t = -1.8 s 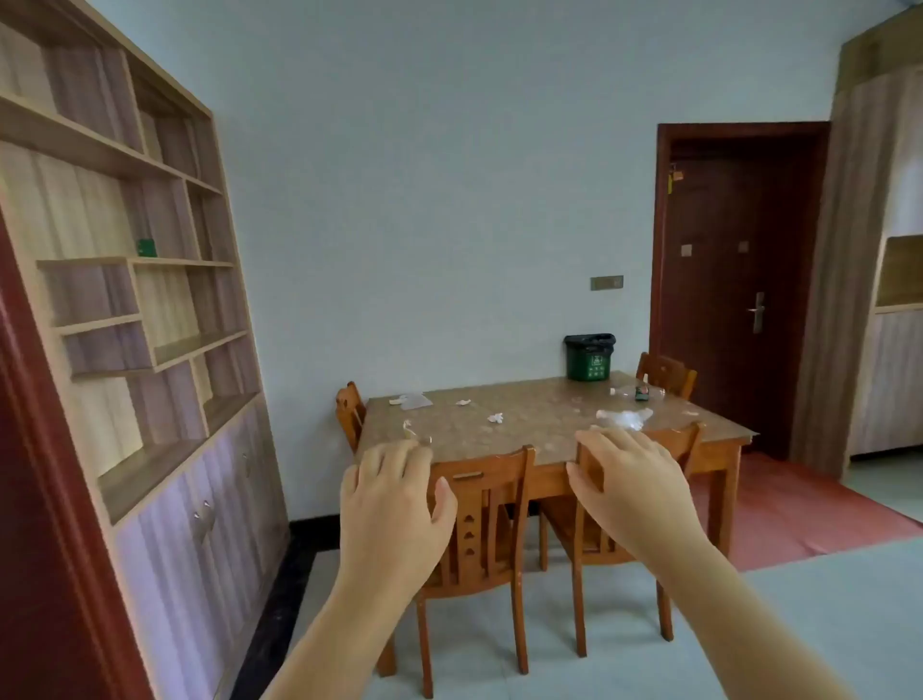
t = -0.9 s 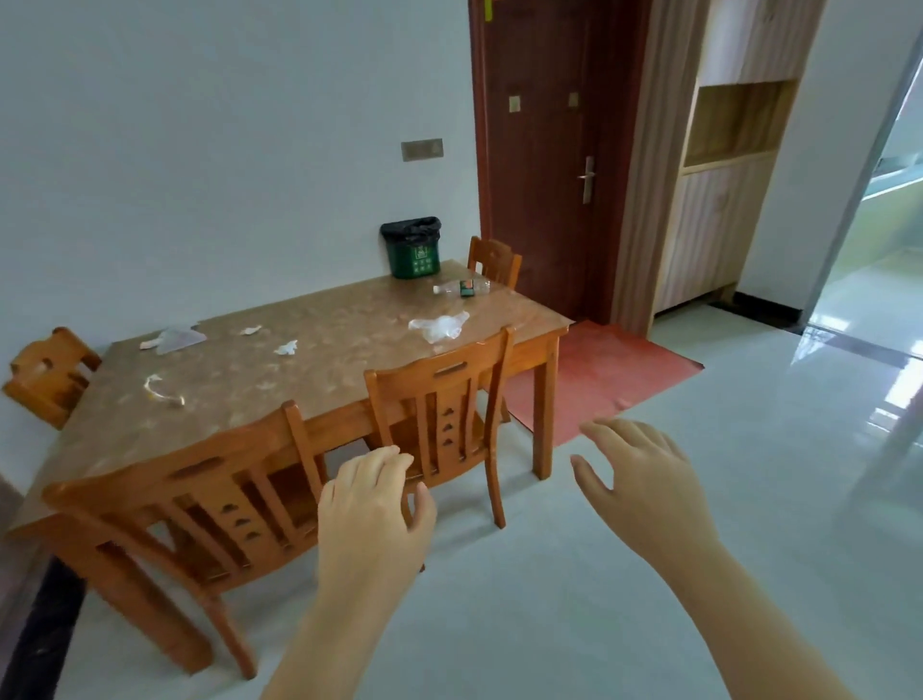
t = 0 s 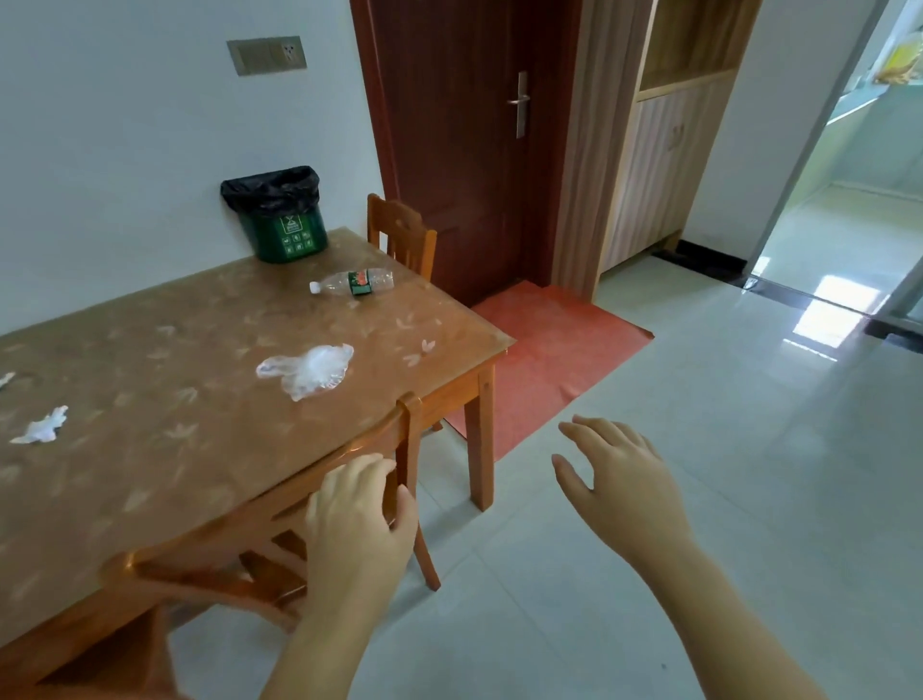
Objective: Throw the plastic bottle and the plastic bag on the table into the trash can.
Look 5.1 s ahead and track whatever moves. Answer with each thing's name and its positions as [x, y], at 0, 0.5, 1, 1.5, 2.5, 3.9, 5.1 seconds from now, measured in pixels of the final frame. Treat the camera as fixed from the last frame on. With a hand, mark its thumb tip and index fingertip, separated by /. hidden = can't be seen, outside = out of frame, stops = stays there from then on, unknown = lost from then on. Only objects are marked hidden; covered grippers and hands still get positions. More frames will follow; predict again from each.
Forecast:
clear plastic bottle with green label: [355, 283] [355, 283] [355, 283] [355, 283] [355, 283] [357, 284] [346, 239]
crumpled white plastic bag: [307, 371] [307, 371] [307, 371] [312, 366] [431, 283] [396, 270] [384, 251]
left hand: [398, 498]/[393, 475] [464, 327]/[453, 328] [375, 338]/[361, 327] [361, 365]/[352, 354] [431, 259]/[430, 253] [395, 248]/[393, 245] [377, 221]/[376, 218]
right hand: [559, 462]/[565, 431] [552, 298]/[547, 284] [442, 273]/[438, 269] [394, 290]/[383, 287] [466, 235]/[456, 233] [372, 271]/[351, 269] [374, 230]/[350, 222]

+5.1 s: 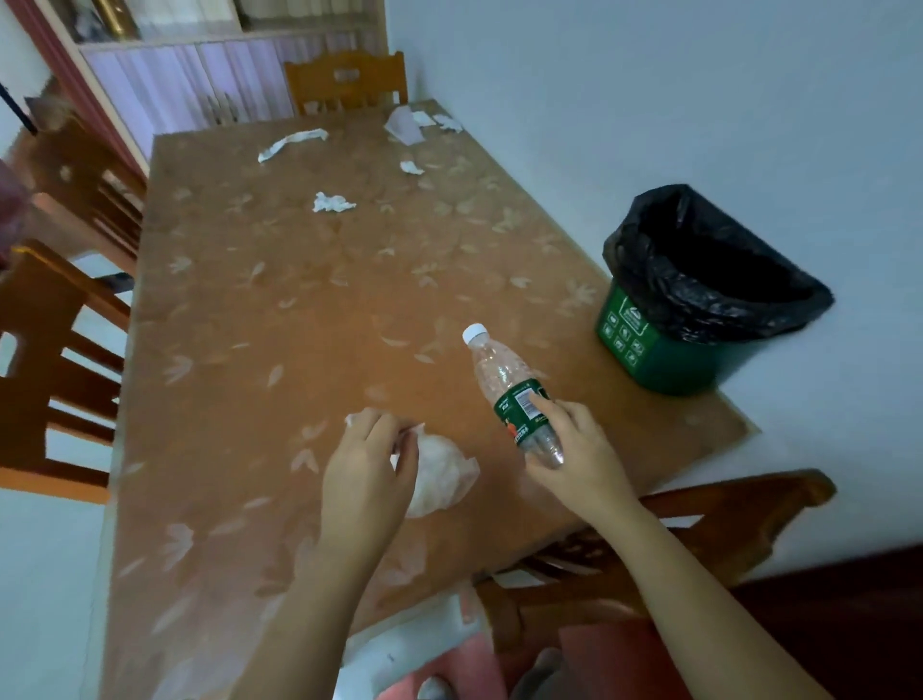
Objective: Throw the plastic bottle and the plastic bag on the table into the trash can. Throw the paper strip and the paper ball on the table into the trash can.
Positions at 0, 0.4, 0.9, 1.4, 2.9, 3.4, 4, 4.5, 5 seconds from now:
clear plastic bottle with green label: [516, 398] [667, 266] [725, 255] hidden hidden hidden hidden hidden hidden
crumpled white plastic bag: [436, 473] [600, 355] [680, 284] [738, 199] hidden hidden hidden hidden hidden
left hand: [405, 435]/[415, 431] [560, 297]/[570, 296] [644, 226]/[657, 219] [727, 114]/[758, 100] [340, 625]/[332, 615] outside outside outside outside
right hand: [528, 454]/[533, 394] [683, 320]/[695, 259] [751, 266]/[750, 229] [785, 267]/[788, 230] [404, 517]/[372, 485] outside outside outside outside

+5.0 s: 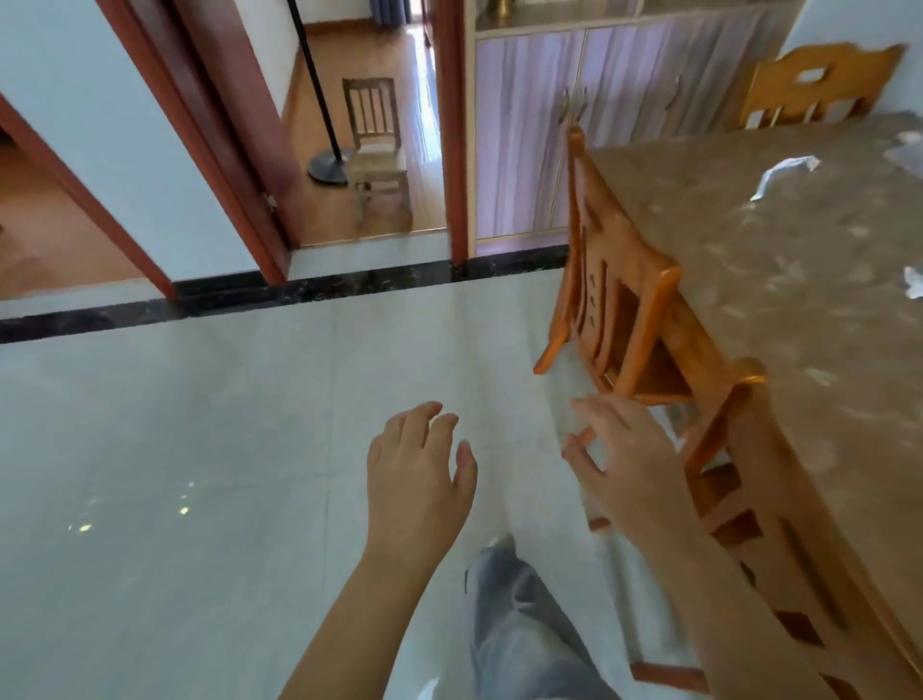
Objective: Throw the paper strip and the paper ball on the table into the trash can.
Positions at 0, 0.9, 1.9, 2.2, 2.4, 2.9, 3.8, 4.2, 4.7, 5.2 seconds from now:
white and yellow paper strip: [779, 167] [779, 167] [779, 167] [782, 169] [821, 170] [885, 196] [830, 174] [812, 165] [828, 182] [921, 384]
crumpled white paper ball: [913, 283] [913, 283] [913, 283] [913, 283] [913, 283] outside [812, 291] [785, 262] [750, 278] [678, 499]
left hand: [455, 453]/[447, 428] [612, 146]/[614, 136] [760, 187]/[761, 183] [761, 197]/[765, 196] [785, 196]/[793, 193] [828, 218]/[840, 212] [767, 199]/[779, 191] [737, 187]/[749, 180] [727, 204]/[743, 199] [752, 363]/[765, 366]
right hand: [566, 441]/[577, 406] [687, 167]/[704, 152] [815, 200]/[830, 198] [818, 214]/[834, 213] [830, 225]/[850, 224] [914, 268]/outside [806, 275]/[806, 282] [783, 247]/[783, 253] [733, 262]/[743, 256] [663, 473]/[672, 467]

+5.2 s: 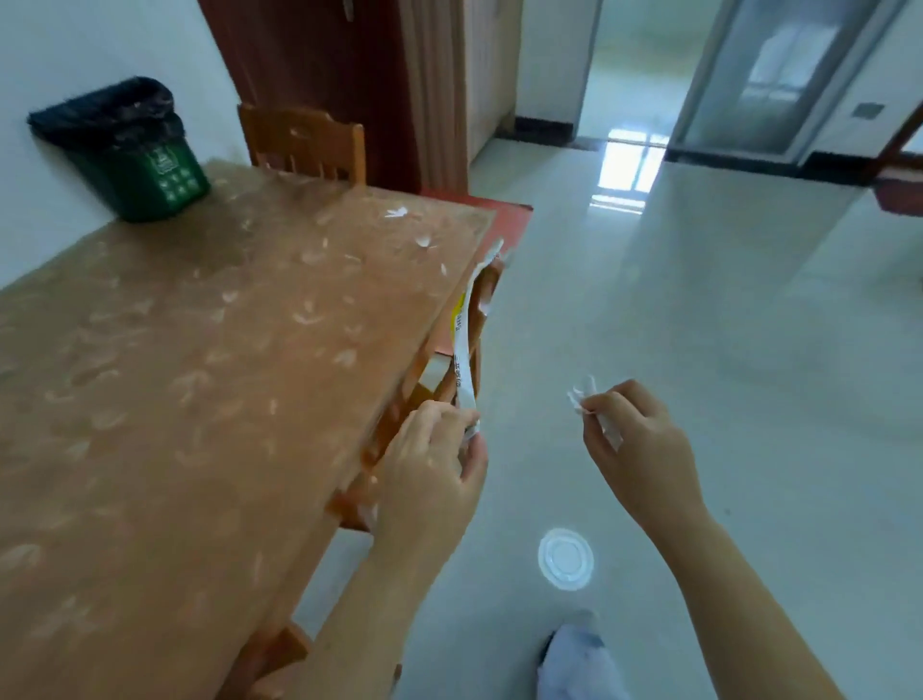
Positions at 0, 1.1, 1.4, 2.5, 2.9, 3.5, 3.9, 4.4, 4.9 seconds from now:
white and yellow paper strip: [463, 320] [589, 77] [523, 83] [275, 46] [211, 83] [121, 107] [93, 126] [113, 150] [113, 150]
crumpled white paper ball: [588, 404] [646, 118] [580, 97] [333, 59] [266, 88] [127, 93] [137, 120] stops
left hand: [473, 432]/[472, 420] [592, 116]/[596, 108] [537, 105]/[538, 99] [324, 40]/[320, 33] [266, 58]/[262, 49] [194, 65]/[186, 56] [154, 70]/[146, 69] [153, 70]/[136, 68] [250, 97]/[244, 95]
right hand: [594, 418]/[592, 413] [648, 112]/[648, 110] [582, 92]/[582, 89] [342, 41]/[341, 37] [274, 60]/[269, 56] [145, 54]/[140, 52] [143, 59]/[120, 56] [159, 66]/[138, 62] [214, 80]/[197, 80]

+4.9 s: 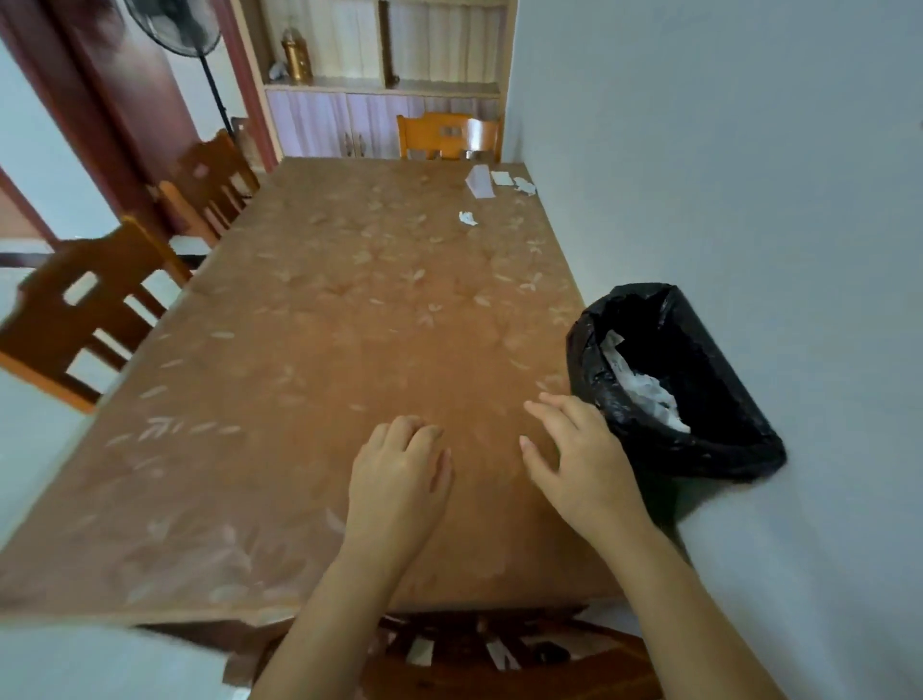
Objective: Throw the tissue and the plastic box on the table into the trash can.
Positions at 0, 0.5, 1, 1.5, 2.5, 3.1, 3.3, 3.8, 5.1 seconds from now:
left hand: [437, 458]/[433, 436] outside outside outside outside [35, 155]/[38, 149] [76, 129]/[79, 126] [162, 108]/[165, 104] [371, 84]/[376, 85]
right hand: [524, 434]/[527, 398] [100, 610]/[95, 566] outside outside outside [72, 158]/[88, 156] [100, 124]/[116, 122] [183, 107]/[193, 106] [370, 88]/[378, 85]

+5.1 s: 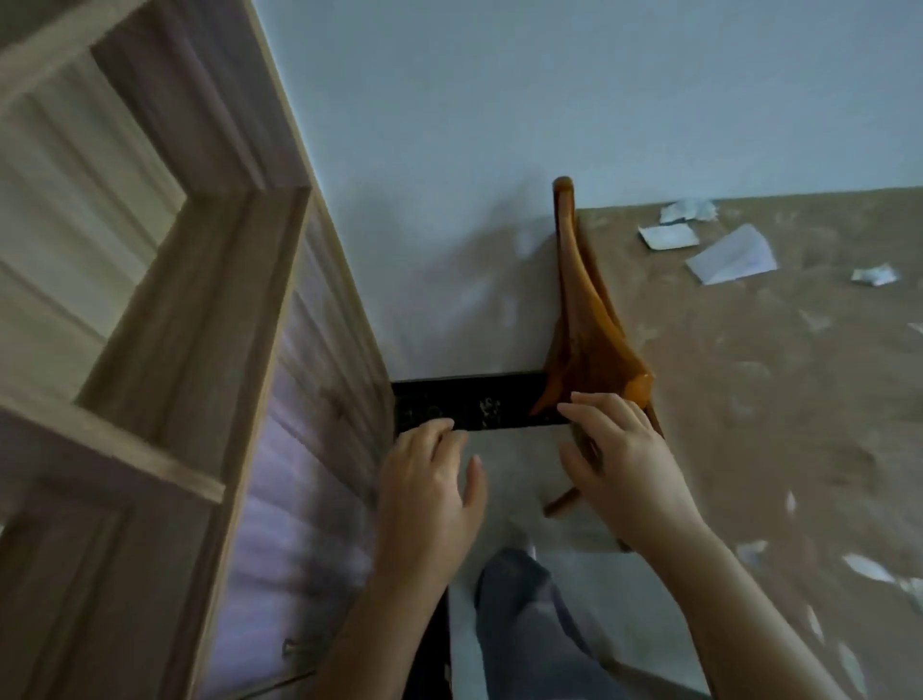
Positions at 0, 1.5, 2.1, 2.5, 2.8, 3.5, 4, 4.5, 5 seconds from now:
flat folded white tissue: [668, 237] [668, 237] [671, 241] [679, 236] [697, 215] [707, 242] [791, 522] outside hidden
translucent triangular plastic box: [734, 255] [734, 255] [734, 255] [723, 264] [720, 272] [735, 285] [799, 641] outside hidden
left hand: [468, 458]/[458, 442] [671, 202]/[674, 199] [659, 240]/[665, 233] [667, 232]/[671, 233] [682, 214]/[688, 210] [687, 238]/[696, 233] [765, 492]/[779, 492] outside unknown
right hand: [563, 443]/[560, 408] [736, 215]/[755, 209] [737, 235]/[757, 238] [724, 252]/[746, 251] [719, 262]/[747, 258] [728, 265]/[772, 264] [779, 606]/[851, 671] outside unknown

